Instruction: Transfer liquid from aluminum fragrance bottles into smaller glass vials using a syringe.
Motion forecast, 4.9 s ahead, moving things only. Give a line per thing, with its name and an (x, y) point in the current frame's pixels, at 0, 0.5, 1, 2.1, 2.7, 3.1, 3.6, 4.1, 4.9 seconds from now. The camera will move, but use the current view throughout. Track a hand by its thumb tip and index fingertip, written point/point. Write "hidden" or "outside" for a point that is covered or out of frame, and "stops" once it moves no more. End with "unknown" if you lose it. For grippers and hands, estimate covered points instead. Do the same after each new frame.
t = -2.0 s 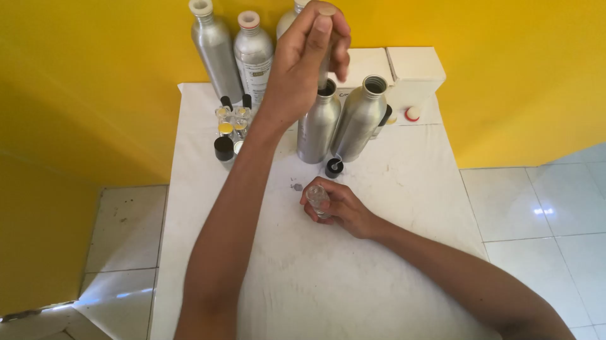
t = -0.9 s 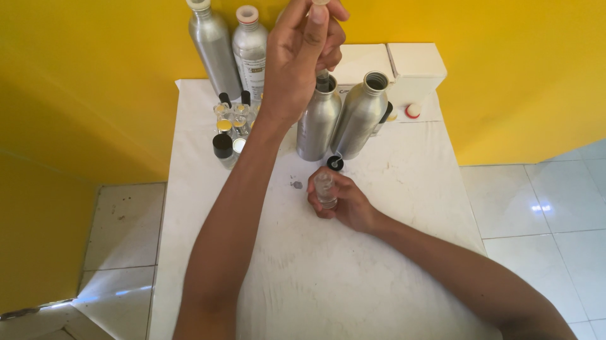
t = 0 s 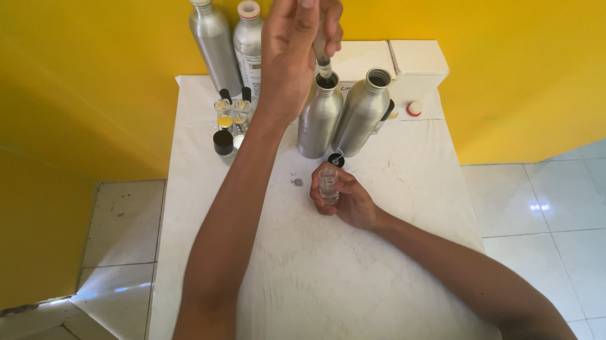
clear plastic syringe: (320, 42) (284, 22) (290, 113) (307, 129) (309, 129) (315, 128) (340, 136) (328, 128) (335, 133)
small clear glass vial: (329, 185) (329, 185) (327, 192) stops
left hand: outside/(321, 4) outside/(267, 15) (257, 63)/(281, 117) (296, 87)/(303, 103) (303, 97)/(311, 102) (315, 96)/(321, 103) (347, 101)/(366, 114) (321, 88)/(342, 110) (337, 99)/(355, 125)
right hand: (335, 184)/(318, 187) (333, 181)/(316, 186) (336, 188)/(317, 192) (341, 204)/(319, 197) (341, 198)/(319, 194) (340, 204)/(318, 198) (344, 205)/(315, 197) (343, 209)/(315, 200) (340, 204)/(313, 195)

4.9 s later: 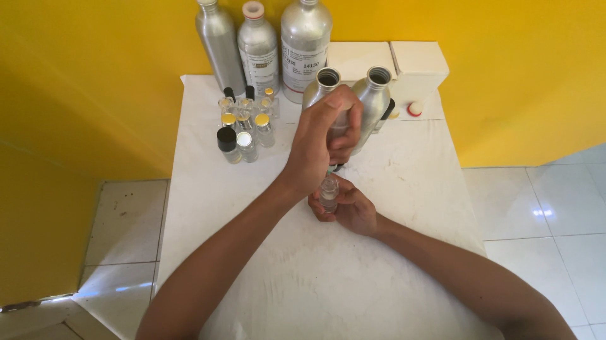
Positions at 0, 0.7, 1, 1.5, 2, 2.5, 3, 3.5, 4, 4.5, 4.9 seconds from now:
clear plastic syringe: (337, 130) (290, 29) (321, 40) (332, 47) (327, 46) (325, 46) (324, 46) (325, 44) (328, 42) (300, 5) (289, 99)
left hand: (339, 97)/(357, 123) outside (313, 10)/outside (335, 10)/(356, 13) (329, 8)/(350, 11) (323, 6)/(350, 5) (326, 9)/(333, 33) (326, 10)/(338, 24) (340, 10)/outside (329, 7)/outside (244, 40)/(276, 99)
right hand: (341, 203)/(315, 193) (337, 194)/(319, 193) stops

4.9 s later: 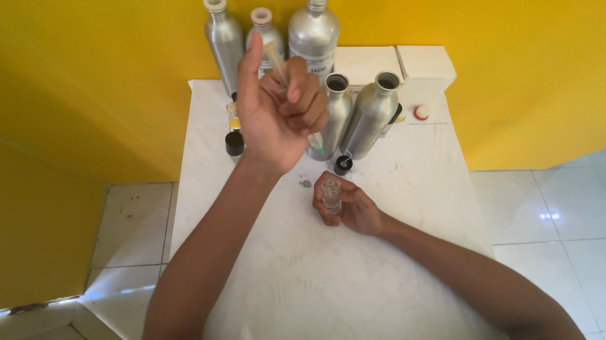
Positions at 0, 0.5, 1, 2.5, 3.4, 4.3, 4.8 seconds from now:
clear plastic syringe: (296, 102) (311, 108) (316, 118) (321, 127) (350, 142) (346, 137) (345, 132)
left hand: (252, 44)/(283, 103) (286, 64)/(307, 113) (305, 70)/(325, 103) (321, 89)/(318, 106) (362, 106)/(383, 116) (351, 100)/(373, 117) (345, 94)/(372, 107)

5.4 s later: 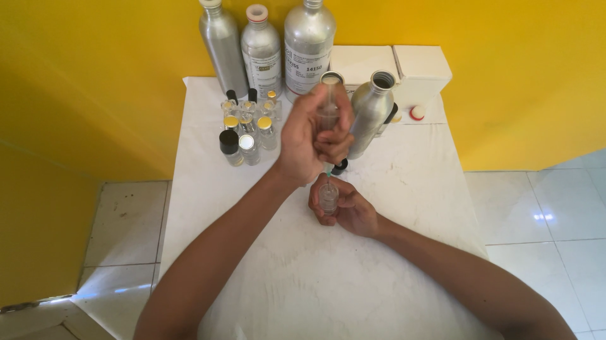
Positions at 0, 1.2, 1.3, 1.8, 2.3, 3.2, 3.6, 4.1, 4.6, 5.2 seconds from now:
clear plastic syringe: (329, 125) (332, 137) (337, 134) (345, 150) (312, 172) (321, 175) (323, 143) (370, 26) (348, 42) (342, 46)
small clear glass vial: (329, 198) (327, 188) (330, 186) hidden hidden (312, 194) (311, 191) (312, 191) (325, 193) (331, 198)
left hand: (312, 81)/(347, 120) (334, 99)/(347, 140) (339, 92)/(358, 134) (367, 145)/(369, 134) (326, 171)/(338, 171) (332, 181)/(330, 184) (326, 183)/(332, 184) (315, 206)/(321, 184) (329, 204)/(328, 187) (332, 202)/(347, 192)
right hand: (340, 206)/(313, 201) (334, 204)/(314, 165) (327, 198)/(316, 156) (327, 199)/(326, 169) (311, 199)/(309, 170) (323, 189)/(329, 134) (340, 119)/(320, 113) (394, 4)/outside (368, 9)/(351, 18) (357, 10)/(338, 23)

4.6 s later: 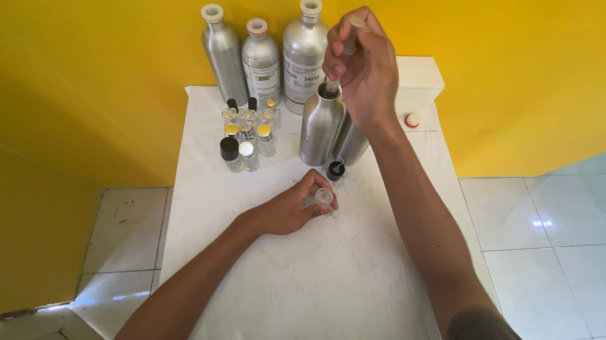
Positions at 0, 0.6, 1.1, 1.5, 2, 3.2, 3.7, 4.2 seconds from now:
clear plastic syringe: (344, 59) (338, 62) (346, 56) (343, 54) (351, 51) (355, 51) (359, 47) (359, 44)
small clear glass vial: (322, 200) (328, 205) (332, 209) (332, 210) (331, 209) (330, 208) (331, 207) (330, 200)
left hand: (326, 211)/(325, 194) (329, 209)/(344, 199) (335, 214)/(350, 205) (335, 217)/(350, 205) (333, 210)/(347, 209) (330, 210)/(341, 201) (331, 210)/(341, 201) (330, 197)/(344, 194)
right hand: (362, 30)/(346, 37) (351, 31)/(334, 41) (367, 29)/(347, 31) (358, 22)/(343, 27) (375, 26)/(351, 22) (378, 23)/(355, 16) (387, 16)/outside (367, 37)/(370, 13)

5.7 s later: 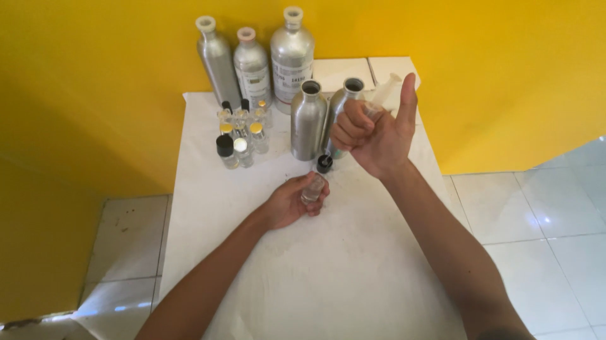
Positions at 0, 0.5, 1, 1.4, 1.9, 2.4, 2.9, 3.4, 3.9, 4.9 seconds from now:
clear plastic syringe: (365, 115) (357, 129) (363, 129) (362, 132) (361, 134) (356, 135) (344, 141) (334, 138) (343, 140) (351, 147)
small clear glass vial: (314, 188) (313, 191) (316, 191) (316, 190) (316, 191) (315, 192) (319, 193) (318, 194) (324, 198) (316, 198)
left hand: (310, 169)/(326, 187) (311, 179)/(323, 191) (312, 184)/(319, 186) (306, 170)/(330, 193) (312, 182)/(323, 182) (310, 182)/(331, 187) (315, 182)/(329, 184) (311, 181)/(328, 186) (319, 185)/(334, 191) (321, 186)/(326, 196)
right hand: (421, 84)/(374, 129) (403, 95)/(373, 138) (401, 98)/(379, 137) (394, 102)/(378, 140) (389, 103)/(377, 139) (380, 103)/(374, 137) (381, 106)/(353, 146) (345, 118)/(322, 122) (359, 113)/(345, 114) (374, 116)/(360, 148)

